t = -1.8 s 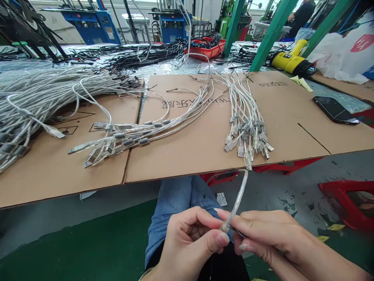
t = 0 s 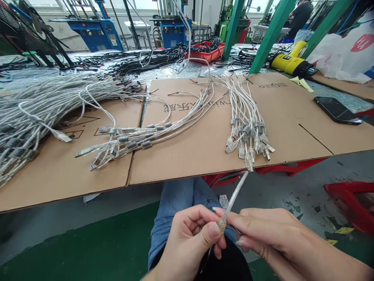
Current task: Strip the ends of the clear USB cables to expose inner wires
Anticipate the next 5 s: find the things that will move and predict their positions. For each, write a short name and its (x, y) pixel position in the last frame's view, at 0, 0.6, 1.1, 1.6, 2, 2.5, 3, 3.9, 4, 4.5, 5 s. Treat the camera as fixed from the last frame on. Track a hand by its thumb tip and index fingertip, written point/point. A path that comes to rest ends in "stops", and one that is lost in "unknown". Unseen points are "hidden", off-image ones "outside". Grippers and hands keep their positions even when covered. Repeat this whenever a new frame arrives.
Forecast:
small dark cutting blade: (237, 232) (251, 209) (245, 200) (234, 233) (237, 234) (235, 228) (234, 230) (233, 224) (236, 223) (256, 224) (267, 203)
left hand: (223, 220)/(218, 235) (237, 238)/(221, 234) (218, 221)/(233, 246) (219, 224)/(234, 243) (222, 226)/(233, 250) (222, 224)/(226, 259) (218, 222)/(230, 249) (218, 221)/(231, 234) (216, 219)/(229, 234) (212, 213)/(226, 240) (211, 212)/(222, 245)
right hand: (241, 235)/(224, 248) (217, 221)/(228, 236) (225, 201)/(240, 231) (242, 232)/(222, 256) (242, 233)/(223, 257) (238, 226)/(222, 252) (233, 228)/(219, 234) (234, 224)/(226, 251) (232, 221)/(227, 251) (236, 218)/(229, 241) (233, 198)/(227, 192)

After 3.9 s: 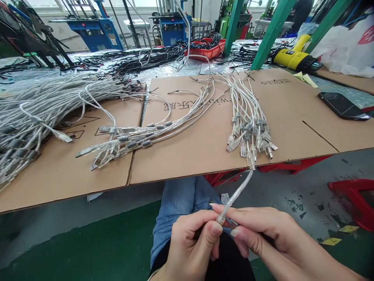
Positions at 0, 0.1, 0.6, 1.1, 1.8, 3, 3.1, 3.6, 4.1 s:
clear USB cable: (231, 202) (230, 202) (229, 200) (228, 204) (226, 202) (236, 206) (238, 206) (243, 213) (244, 211)
small dark cutting blade: (235, 224) (238, 224) (258, 225) (270, 203) (270, 234) (274, 234) (276, 234) (249, 234) (244, 232)
left hand: (219, 221)/(233, 235) (218, 219)/(231, 234) (214, 213)/(227, 241) (212, 212)/(224, 246) (227, 225)/(224, 237) (222, 221)/(236, 249) (224, 221)/(236, 250) (219, 214)/(231, 249) (223, 215)/(228, 251)
right hand: (236, 224)/(228, 252) (234, 221)/(228, 252) (238, 219)/(230, 242) (235, 198)/(229, 192) (236, 224)/(232, 222) (236, 222)/(236, 231) (234, 222)/(237, 235) (250, 242)/(228, 247) (242, 232)/(227, 260)

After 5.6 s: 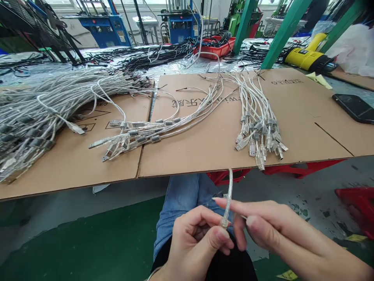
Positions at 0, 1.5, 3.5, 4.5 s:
clear USB cable: (228, 203) (235, 206) (225, 196) (236, 201)
small dark cutting blade: (245, 221) (242, 229) hidden (262, 180)
left hand: (230, 230)/(228, 233) (236, 227)/(228, 235) (239, 194)/(232, 195) (250, 202)/(243, 199)
right hand: (241, 215)/(232, 239) (246, 230)/(236, 251) unknown

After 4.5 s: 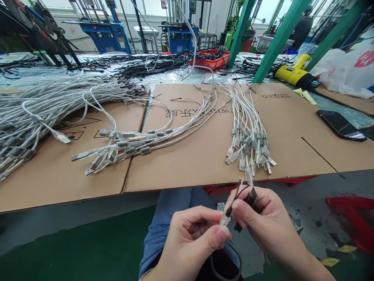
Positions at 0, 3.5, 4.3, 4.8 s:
clear USB cable: (225, 221) (264, 118) stops
small dark cutting blade: (248, 206) hidden hidden (235, 189)
left hand: (235, 230)/(229, 225) (160, 155)/(162, 143) (136, 103)/(138, 115) (214, 221)/(220, 209)

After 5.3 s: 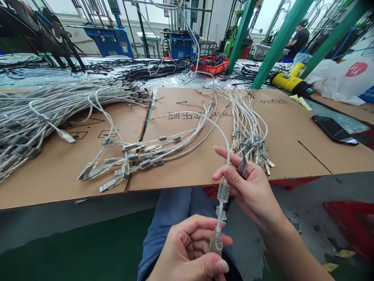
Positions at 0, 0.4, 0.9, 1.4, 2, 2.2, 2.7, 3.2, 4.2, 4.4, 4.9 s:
clear USB cable: (228, 152) (220, 159) (220, 160) (207, 161) (206, 162) (206, 163) (207, 161) (202, 181) (225, 177) (226, 177) (229, 178)
small dark cutting blade: (241, 169) (245, 207) (232, 210) (227, 227) hidden hidden hidden (230, 205) (218, 231) (243, 230) (250, 242)
left hand: (236, 259)/(222, 229) (226, 253)/(210, 233) (220, 237)/(219, 230) (221, 249)/(214, 232) (222, 255)/(212, 237) (222, 254)/(214, 237) (224, 257)/(213, 239) (210, 231)/(221, 232) (213, 236)/(199, 233) (215, 242)/(201, 234) (226, 254)/(205, 236)
right hand: (220, 163)/(213, 148) (242, 191)/(219, 178) (215, 199)/(221, 213) (230, 228)/(211, 213) (229, 235)/(212, 223) (230, 234)/(213, 227) (228, 205)/(217, 187) (207, 201)/(203, 197) (223, 229)/(211, 247) (219, 229)/(214, 230) (218, 234)/(221, 234)

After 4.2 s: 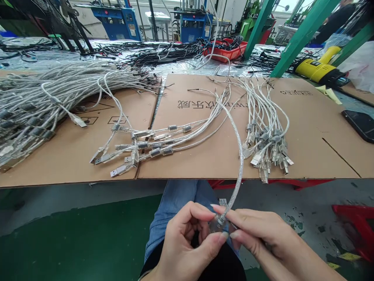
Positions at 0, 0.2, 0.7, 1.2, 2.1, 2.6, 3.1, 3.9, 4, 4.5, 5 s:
clear USB cable: (241, 172) (243, 171) (245, 172) (246, 172) (261, 172) (260, 170) (257, 169) (244, 165) (246, 168) (240, 169) (243, 169)
small dark cutting blade: (233, 227) (262, 230) (269, 243) (273, 230) (270, 232) (269, 242) (271, 241) (267, 214) (264, 214) (245, 230) (242, 231)
left hand: (226, 231)/(209, 226) (229, 237)/(212, 226) (241, 251)/(216, 229) (232, 239)/(218, 229) (230, 237)/(225, 230) (224, 228)/(226, 227) (235, 237)/(225, 223) (225, 220)/(229, 229) (229, 224)/(231, 230) (222, 225)/(234, 229) (220, 225)/(239, 235)
right hand: (239, 226)/(225, 242) (233, 225)/(229, 226) (231, 229)/(236, 231) (240, 221)/(241, 223) (234, 222)/(238, 228) (238, 221)/(233, 226) (236, 226)/(237, 224) (239, 212)/(237, 208) (234, 210)/(232, 209) (245, 231)/(218, 227) (233, 231)/(216, 209)

